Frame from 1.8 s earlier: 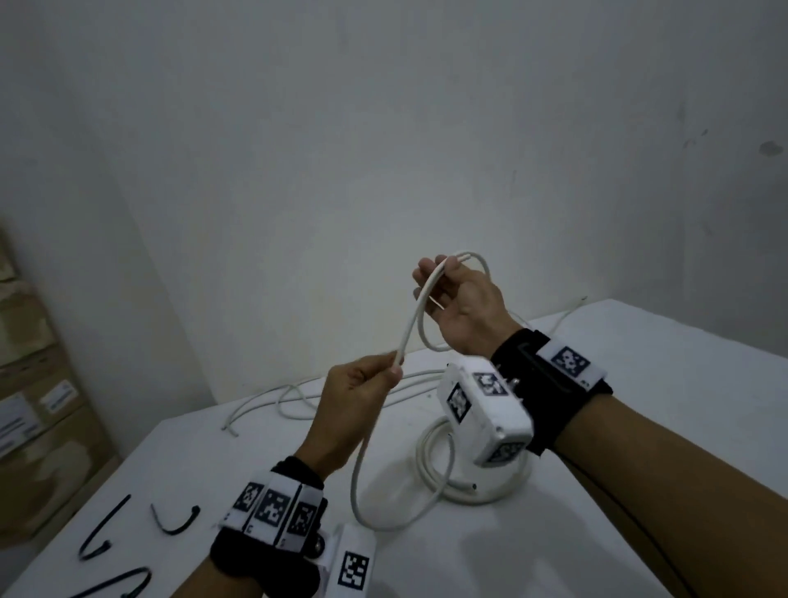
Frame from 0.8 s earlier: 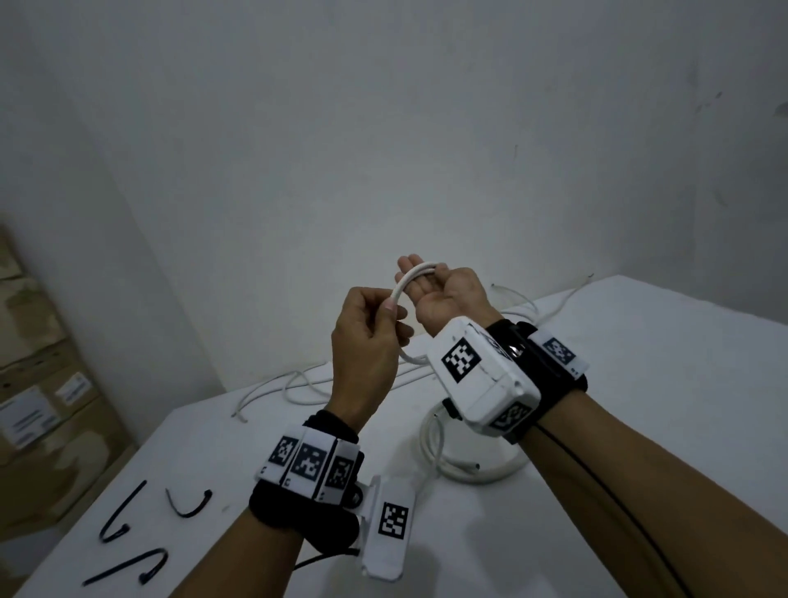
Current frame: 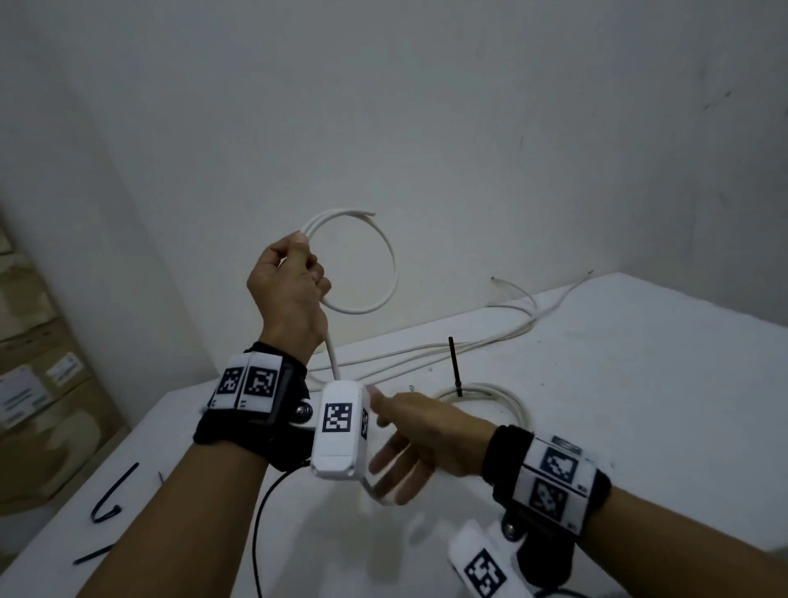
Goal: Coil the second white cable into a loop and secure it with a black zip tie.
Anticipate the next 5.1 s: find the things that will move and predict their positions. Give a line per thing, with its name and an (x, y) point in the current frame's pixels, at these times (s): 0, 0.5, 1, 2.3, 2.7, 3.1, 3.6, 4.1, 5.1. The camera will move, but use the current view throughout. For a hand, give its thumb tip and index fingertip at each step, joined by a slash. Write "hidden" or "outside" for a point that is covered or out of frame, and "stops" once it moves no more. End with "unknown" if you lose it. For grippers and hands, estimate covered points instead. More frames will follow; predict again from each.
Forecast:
white cable (second): (347, 271) (328, 286) (257, 339) (377, 379) (394, 370) (407, 370) (410, 366) (410, 359) (255, 430)
left hand: (304, 241)/(306, 241) (287, 252)/(288, 252) (199, 304)/(191, 309) (333, 350)/(329, 357) (360, 341)/(363, 342) (374, 333)/(379, 336) (371, 321)/(381, 326) (367, 319)/(372, 321) (213, 382)/(221, 384)
right hand: (364, 386)/(376, 425) (343, 402)/(328, 448) (306, 435)/(309, 426) (417, 367)/(400, 333) (440, 348)/(420, 343) (451, 328)/(436, 344) (444, 321)/(425, 335) (444, 309)/(426, 321) (309, 393)/(299, 412)

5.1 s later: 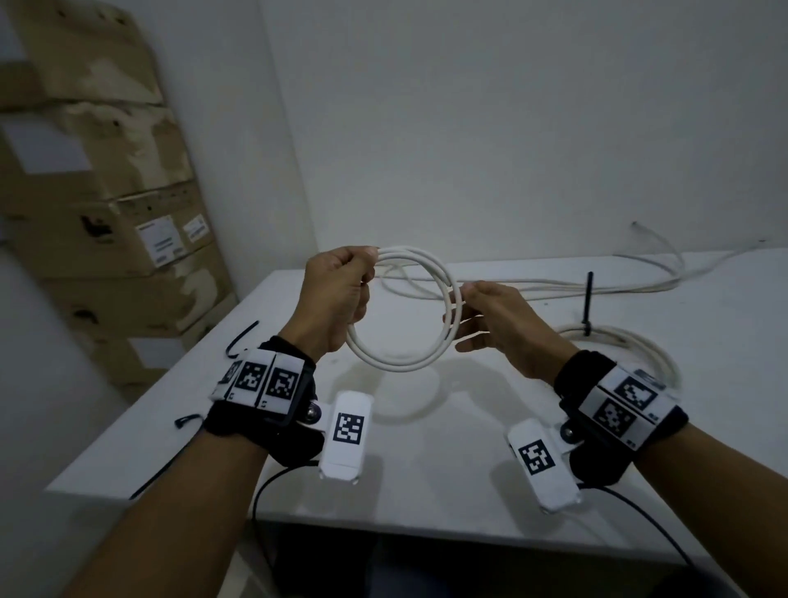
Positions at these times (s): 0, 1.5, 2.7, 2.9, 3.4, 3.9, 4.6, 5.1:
white cable (second): (403, 309) (247, 359) (511, 359) (515, 367) (517, 381) (518, 377) stops
black zip tie: hidden (286, 361) (515, 273) (507, 278) (505, 298) (520, 310) (526, 313) (534, 317)
left hand: (371, 254)/(379, 257) (206, 310)/(208, 315) (481, 290)/(498, 289) (485, 304)/(509, 295) (490, 310)/(502, 307) (504, 316)/(517, 309) (507, 307)/(516, 290) (511, 311)/(528, 297)
right hand: (460, 287)/(445, 303) (324, 365)/(327, 373) (530, 290)/(532, 301) (524, 302)/(528, 310) (512, 337)/(518, 346) (534, 294)/(530, 304) (541, 299)/(544, 321) (541, 298)/(534, 313)

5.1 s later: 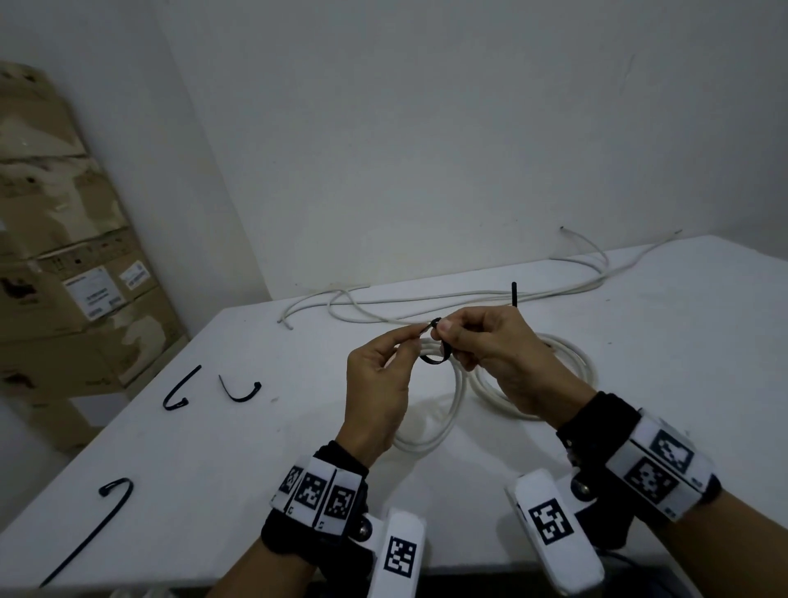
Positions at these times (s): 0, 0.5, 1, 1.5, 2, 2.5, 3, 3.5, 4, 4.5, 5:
white cable (second): (431, 397) (432, 398) (435, 397) (436, 368) (437, 359) (440, 361) (447, 396) (458, 401) (463, 398) (461, 431) (456, 372)
black zip tie: (435, 342) (441, 344) (447, 343) (447, 348) (450, 349) (451, 347) (454, 351) (458, 314) (464, 306) (461, 328) (413, 266)
left hand: (417, 337)/(428, 322) (424, 340)/(436, 326) (428, 340)/(437, 330) (424, 341)/(438, 327) (431, 339)/(443, 328) (439, 338)/(451, 329) (448, 335)/(465, 328) (460, 323)/(456, 335) (466, 323)/(461, 338) (461, 349)/(440, 361) (424, 292)/(424, 305)
right hand: (440, 322)/(435, 337) (443, 324)/(440, 339) (454, 326)/(446, 334) (459, 338)/(450, 347) (459, 335)/(453, 348) (454, 336)/(446, 333) (451, 320)/(456, 328) (448, 268)/(464, 276) (450, 230)/(466, 244) (437, 263)/(453, 267) (450, 312)/(456, 313)

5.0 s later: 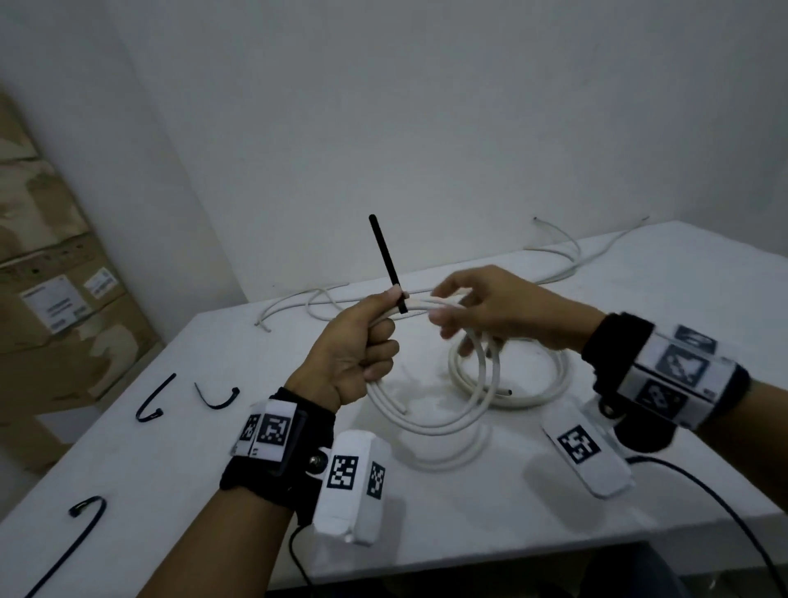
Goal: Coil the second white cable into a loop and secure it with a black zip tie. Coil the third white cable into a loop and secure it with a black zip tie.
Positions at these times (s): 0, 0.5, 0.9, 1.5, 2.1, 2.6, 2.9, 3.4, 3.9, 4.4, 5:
white cable (second): (433, 367) (479, 346) (510, 351) stops
black zip tie: (388, 263) (458, 266) (498, 281) (502, 297) stops
white cable (third): (416, 291) (416, 291) (416, 291) (416, 291) (416, 291) (416, 291) (416, 291) (494, 235) (498, 227) (493, 71) (431, 88)
left hand: (399, 288)/(399, 301) (439, 349)/(439, 366) (475, 348)/(463, 363) (474, 351)/(457, 353) (467, 297)/(445, 297) (452, 295)/(443, 292) (452, 309)/(444, 303) (455, 298)/(452, 296) (443, 278)/(442, 279) (405, 119)/(403, 128) (351, 138)/(360, 141)
right hand: (425, 308)/(431, 308) (498, 308)/(502, 320) (545, 331)/(536, 326) (542, 338)/(533, 329) (554, 292)/(557, 293) (538, 271)/(525, 269) (533, 286)/(531, 279) (535, 271)/(534, 274) (530, 248)/(529, 250) (567, 153)/(582, 165) (476, 180)/(470, 195)

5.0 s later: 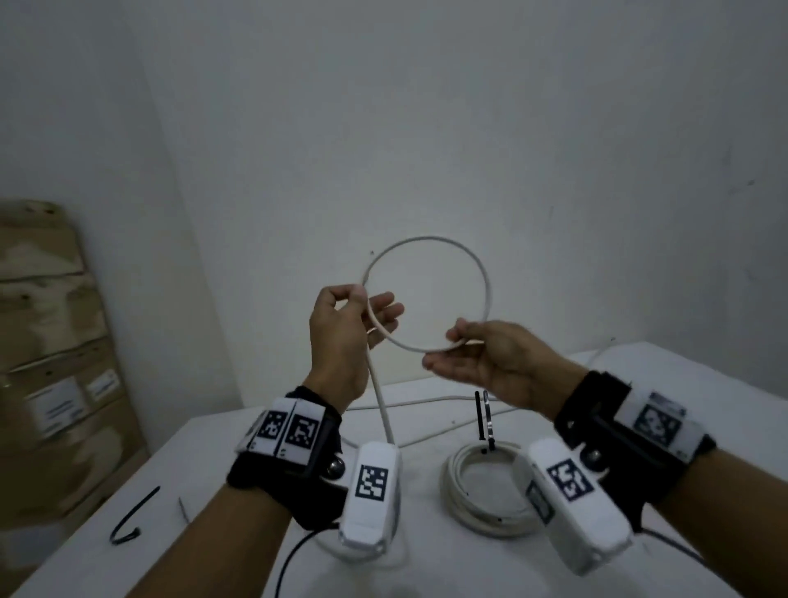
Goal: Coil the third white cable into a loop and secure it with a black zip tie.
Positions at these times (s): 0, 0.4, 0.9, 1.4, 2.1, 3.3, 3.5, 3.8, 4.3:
white cable (third): (412, 308) (381, 368) (391, 411) (402, 383) (407, 379) (343, 367) (338, 365) (325, 366) (334, 378)
left hand: (357, 287)/(365, 291) (344, 323)/(347, 324) (369, 345)/(375, 350) (357, 359)/(364, 361) (382, 312)/(385, 336) (311, 300)/(319, 318) (302, 300)/(310, 317) (286, 321)/(291, 336) (299, 333)/(303, 353)
right hand: (456, 322)/(451, 335) (425, 315)/(437, 288) (374, 347)/(378, 340) (414, 325)/(420, 337) (409, 320)/(413, 333) (377, 415)/(380, 453) (395, 407)/(386, 422) (408, 367)/(398, 361) (388, 341)/(376, 336)

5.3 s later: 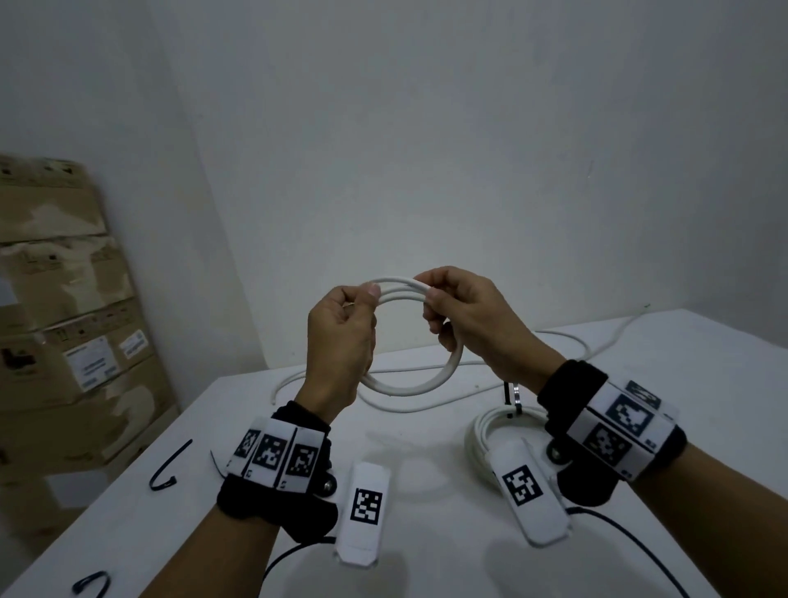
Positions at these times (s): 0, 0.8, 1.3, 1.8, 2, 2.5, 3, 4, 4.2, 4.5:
white cable (third): (409, 335) (423, 340) (383, 312) (377, 317) (386, 325) (391, 339) (383, 344) (308, 445) (279, 458) (216, 477)
left hand: (369, 283)/(376, 296) (386, 288)/(398, 310) (334, 270)/(353, 286) (320, 286)/(342, 299) (331, 294)/(353, 307) (341, 310)/(363, 322) (333, 312)/(355, 327) (299, 388)/(300, 401) (271, 394)/(265, 408) (214, 406)/(197, 428)
right hand: (430, 292)/(415, 291) (442, 285)/(424, 285) (433, 291)/(437, 289) (424, 344)/(398, 344) (436, 330)/(411, 328) (423, 354)/(421, 348) (416, 320)/(402, 335) (306, 399)/(316, 409) (278, 412)/(285, 423) (223, 432)/(232, 442)

